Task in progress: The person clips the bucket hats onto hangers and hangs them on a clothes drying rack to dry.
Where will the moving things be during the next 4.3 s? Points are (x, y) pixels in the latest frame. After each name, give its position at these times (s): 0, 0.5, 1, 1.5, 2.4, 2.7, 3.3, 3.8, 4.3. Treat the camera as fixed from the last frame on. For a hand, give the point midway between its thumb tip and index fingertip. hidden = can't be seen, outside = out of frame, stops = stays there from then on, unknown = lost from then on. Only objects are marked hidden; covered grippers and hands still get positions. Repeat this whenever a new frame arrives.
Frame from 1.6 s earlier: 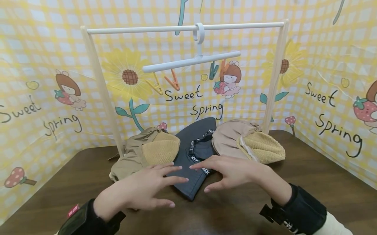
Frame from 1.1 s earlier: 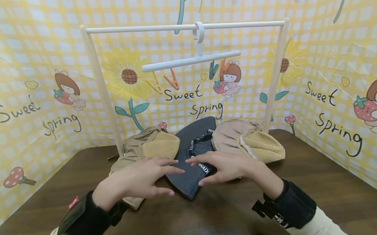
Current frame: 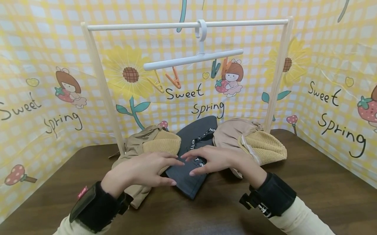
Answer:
left hand: (174, 173) (174, 169) (171, 165) (169, 162) (171, 155) (171, 151) (170, 147) (169, 144) (168, 142)
right hand: (180, 164) (176, 162) (173, 159) (171, 157) (171, 155) (170, 152) (170, 149) (169, 144) (169, 144)

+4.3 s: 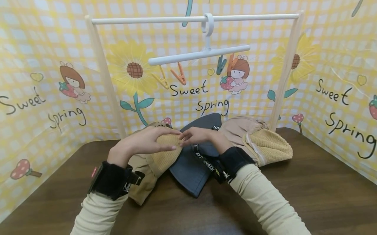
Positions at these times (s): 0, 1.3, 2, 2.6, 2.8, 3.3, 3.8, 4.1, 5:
tan bucket hat with woven straw brim: (151, 159) (151, 159) (151, 159) (147, 158) (147, 158) (145, 158) (141, 159) (139, 159) (148, 154)
left hand: (173, 139) (172, 140) (171, 140) (172, 141) (173, 141) (172, 141) (170, 140) (169, 140) (163, 132)
right hand: (173, 142) (174, 142) (176, 142) (176, 144) (175, 143) (174, 137) (169, 130) (165, 127) (163, 115)

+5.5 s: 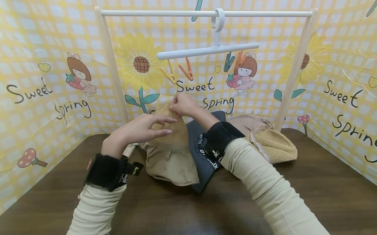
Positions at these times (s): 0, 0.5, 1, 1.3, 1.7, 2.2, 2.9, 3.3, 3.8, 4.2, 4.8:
tan bucket hat with woven straw brim: (168, 144) (173, 141) (176, 140) (176, 139) (177, 138) (179, 135) (182, 131) (182, 129) (184, 127) (186, 125) (192, 123)
right hand: (169, 109) (166, 106) (167, 105) (166, 105) (167, 103) (169, 96) (173, 91) (173, 91) (176, 87) (177, 84) (180, 84)

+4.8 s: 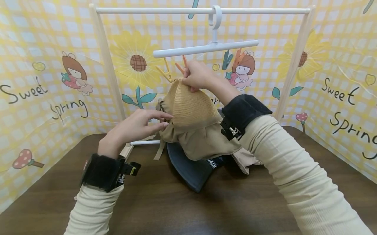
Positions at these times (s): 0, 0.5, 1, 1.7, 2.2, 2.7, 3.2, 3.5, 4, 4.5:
left hand: (164, 122) (167, 124) (167, 123) (162, 118) (161, 117) (160, 113) (160, 106) (161, 104) (162, 99) (163, 94)
right hand: (177, 83) (172, 84) (170, 86) stops

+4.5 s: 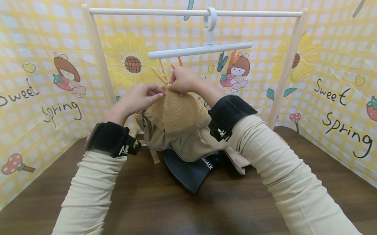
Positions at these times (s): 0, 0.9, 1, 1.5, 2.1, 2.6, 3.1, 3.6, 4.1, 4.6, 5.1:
left hand: (159, 95) (159, 86) (157, 84) (154, 77) (153, 72) (156, 72) (155, 73) (155, 71) (155, 73) stops

